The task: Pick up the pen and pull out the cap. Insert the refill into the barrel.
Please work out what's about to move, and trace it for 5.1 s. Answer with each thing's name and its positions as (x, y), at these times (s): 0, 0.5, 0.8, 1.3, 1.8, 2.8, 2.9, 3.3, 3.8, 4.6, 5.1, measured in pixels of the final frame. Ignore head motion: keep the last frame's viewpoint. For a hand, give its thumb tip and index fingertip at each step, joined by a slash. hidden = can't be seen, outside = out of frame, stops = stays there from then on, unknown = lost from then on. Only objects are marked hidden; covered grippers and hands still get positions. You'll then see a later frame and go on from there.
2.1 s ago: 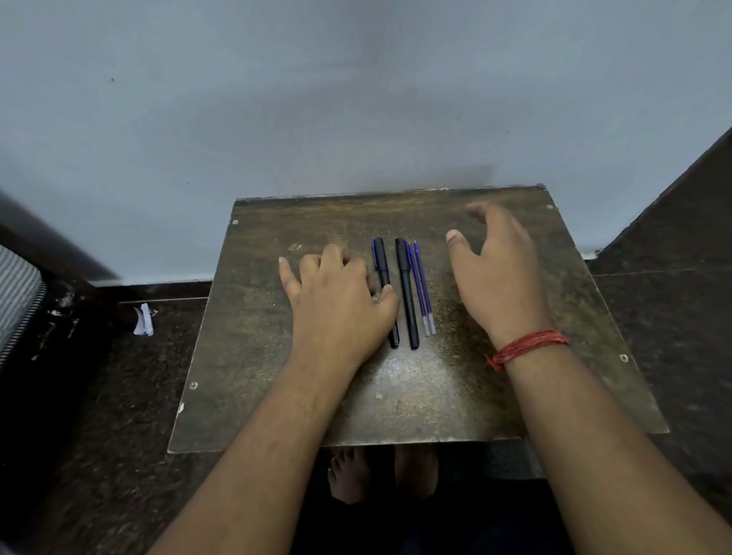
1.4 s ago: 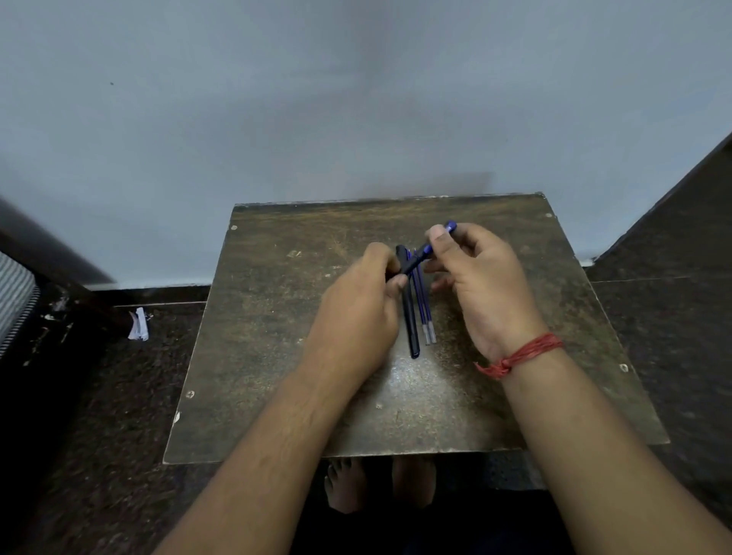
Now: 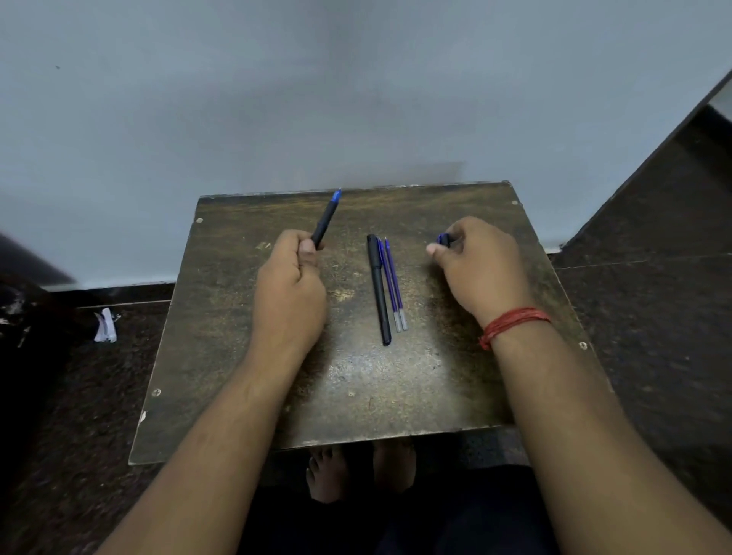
black pen barrel: (317, 239) (341, 243) (350, 247) (370, 254) stops
black pen cap with blue clip: (445, 239) (438, 266) stops
black pen grip with blue tip: (329, 211) (356, 219) (367, 222) (396, 233) stops
left hand: (305, 238)/(323, 249) (329, 244)/(342, 254) (342, 246)/(352, 259) (362, 250)/(367, 266) (358, 249)/(376, 269) stops
right hand: (431, 240)/(444, 242) (437, 209)/(446, 220) (386, 218)/(387, 239) (387, 224)/(394, 233) (393, 218)/(394, 212) (396, 236)/(395, 217) (391, 225)/(399, 226) (400, 233)/(395, 216) (403, 236)/(397, 217) (396, 223)/(404, 233) (397, 223)/(405, 231)

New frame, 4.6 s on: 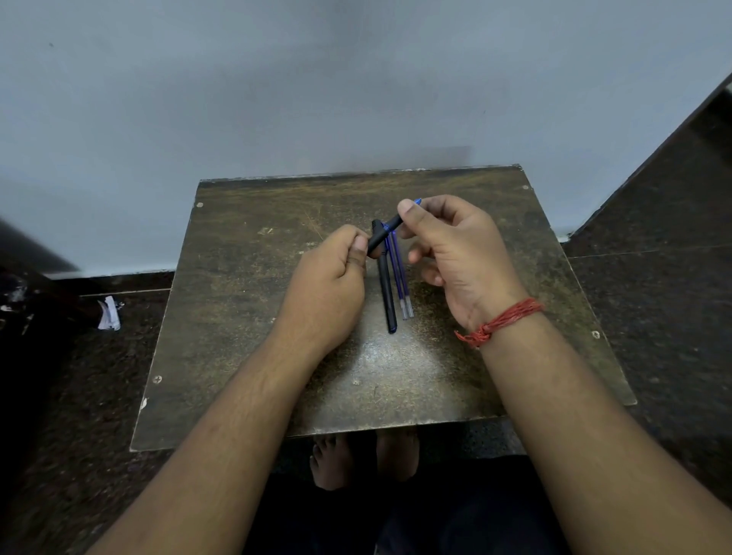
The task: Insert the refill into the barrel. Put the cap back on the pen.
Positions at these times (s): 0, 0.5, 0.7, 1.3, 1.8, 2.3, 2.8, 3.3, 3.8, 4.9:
black pen barrel: (374, 241) (373, 241) (374, 239) (377, 243) (363, 230) (368, 233) (378, 242) (370, 236) (369, 236) (356, 229)
black pen grip with blue tip: (399, 217) (399, 217) (404, 213) (466, 179) (464, 220) (465, 230) (466, 240) (467, 250) (467, 250) hidden
blue ink refill: hidden hidden hidden (406, 218) (387, 202) (393, 205) (418, 210) (511, 224) (484, 230) (487, 240)
left hand: (362, 235)/(377, 255) (362, 235)/(378, 255) (360, 235)/(378, 255) (362, 238)/(380, 258) (347, 229)/(364, 248) (353, 231)/(370, 251) (363, 239)/(376, 257) (357, 234)/(372, 253) (356, 234)/(373, 253) (343, 226)/(362, 244)
right hand: (403, 205)/(411, 216) (404, 206)/(412, 214) (412, 212)/(408, 207) (471, 179)/(482, 177) (464, 225)/(463, 224) (447, 196)/(442, 210) (423, 201)/(425, 210) (514, 192)/(501, 199) (483, 229)/(487, 231) (417, 260)/(415, 259)

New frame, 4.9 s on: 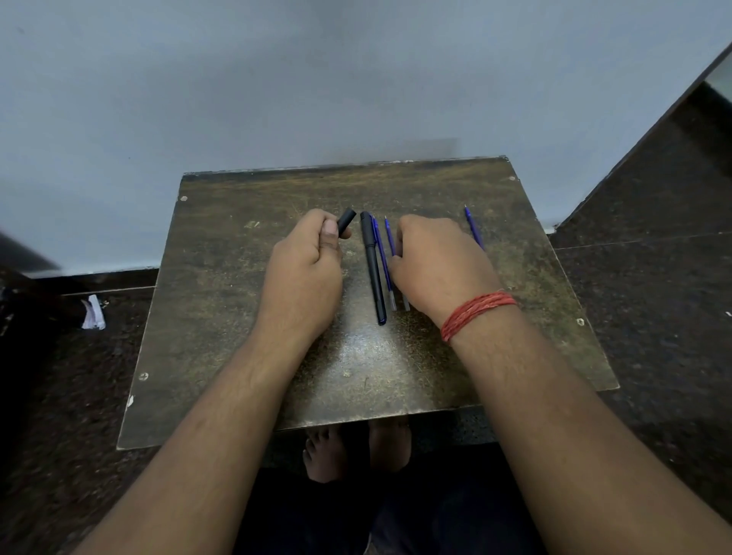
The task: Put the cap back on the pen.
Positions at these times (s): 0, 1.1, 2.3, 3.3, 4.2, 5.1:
black pen barrel: (344, 221) (344, 220) (361, 226) (359, 227) (350, 222) (366, 230)
black pen grip with blue tip: hidden hidden hidden hidden (444, 198) (422, 181)
blue ink refill: (395, 254) (393, 214) (408, 188) (381, 208) (372, 199) (388, 210)
left hand: (330, 218)/(351, 236) (330, 218)/(346, 237) (348, 226)/(357, 244) (344, 225)/(359, 243) (335, 222)/(353, 240) (351, 229)/(363, 249)
right hand: (406, 252)/(404, 251) (394, 217)/(407, 217) (380, 203)/(391, 194) (392, 189)/(385, 196) (444, 199)/(440, 190) (430, 176)/(429, 171)

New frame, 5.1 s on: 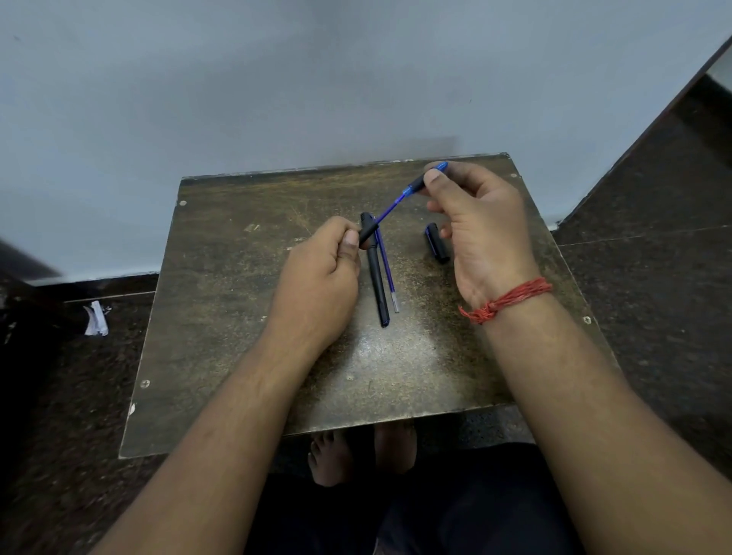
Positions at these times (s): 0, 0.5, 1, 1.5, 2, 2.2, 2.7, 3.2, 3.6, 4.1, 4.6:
black pen grip with blue tip: (423, 181) (388, 201) (384, 205) (398, 206) (391, 201) (394, 203) (397, 202) (388, 202) stops
right hand: (431, 175)/(430, 170) (391, 204)/(387, 193) (384, 201)/(384, 200) (382, 184)/(402, 216) (385, 202)/(389, 198) (385, 190)/(401, 205) (387, 185)/(404, 207) (387, 191)/(395, 199) (389, 196)/(382, 190) (384, 201)/(384, 193) (385, 198)/(387, 193)

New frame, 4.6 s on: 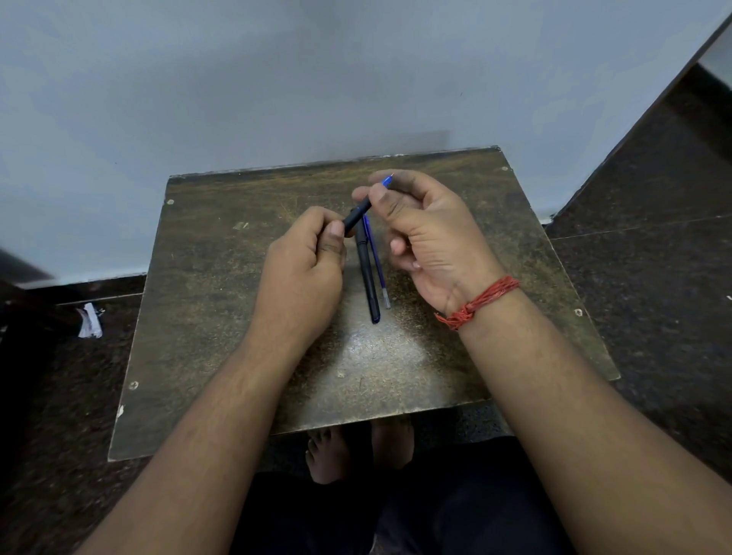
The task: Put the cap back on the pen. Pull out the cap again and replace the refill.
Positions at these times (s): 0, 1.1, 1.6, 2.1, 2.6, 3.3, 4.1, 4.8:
black pen barrel: (350, 221) (347, 217) (331, 215) (346, 224) (356, 227) (345, 219) (451, 199) (457, 291)
black pen cap with blue clip: hidden hidden (416, 231) (424, 179) (390, 194) (372, 182) (442, 174) (429, 209)
black pen grip with blue tip: (372, 197) (368, 195) (353, 190) (371, 198) hidden hidden hidden hidden
left hand: (336, 223)/(349, 237) (335, 221)/(343, 232) (321, 221)/(330, 236) (336, 226)/(342, 240) (345, 230)/(351, 243) (330, 225)/(337, 240) (330, 221)/(327, 219) (352, 239)/(341, 251)
right hand: (372, 193)/(375, 188) (374, 174)/(388, 190) (413, 233)/(426, 220) (419, 178)/(424, 178) (382, 197)/(390, 181) (356, 202)/(376, 168) (447, 188)/(443, 193) (437, 190)/(448, 184)

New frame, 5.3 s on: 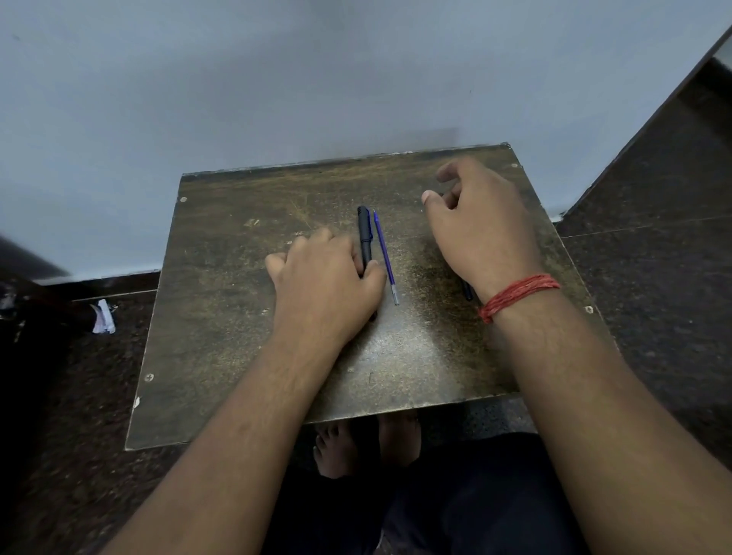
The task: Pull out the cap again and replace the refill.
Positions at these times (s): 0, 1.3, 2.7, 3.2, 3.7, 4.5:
black pen barrel: (368, 260) (385, 213) (343, 207) (374, 215) (372, 211) (367, 213)
black pen cap with blue clip: (365, 223) (418, 181) (411, 245) (411, 245) (411, 245) hidden
left hand: (373, 256)/(355, 277) (370, 217)/(377, 242) (326, 208)/(346, 232) (359, 214)/(371, 240) (354, 203)/(378, 237) (346, 214)/(364, 240)
right hand: (427, 185)/(436, 175) (403, 185)/(403, 188) (416, 188)/(422, 196) (393, 174)/(397, 193) (395, 165)/(394, 180) (387, 191)/(388, 181)

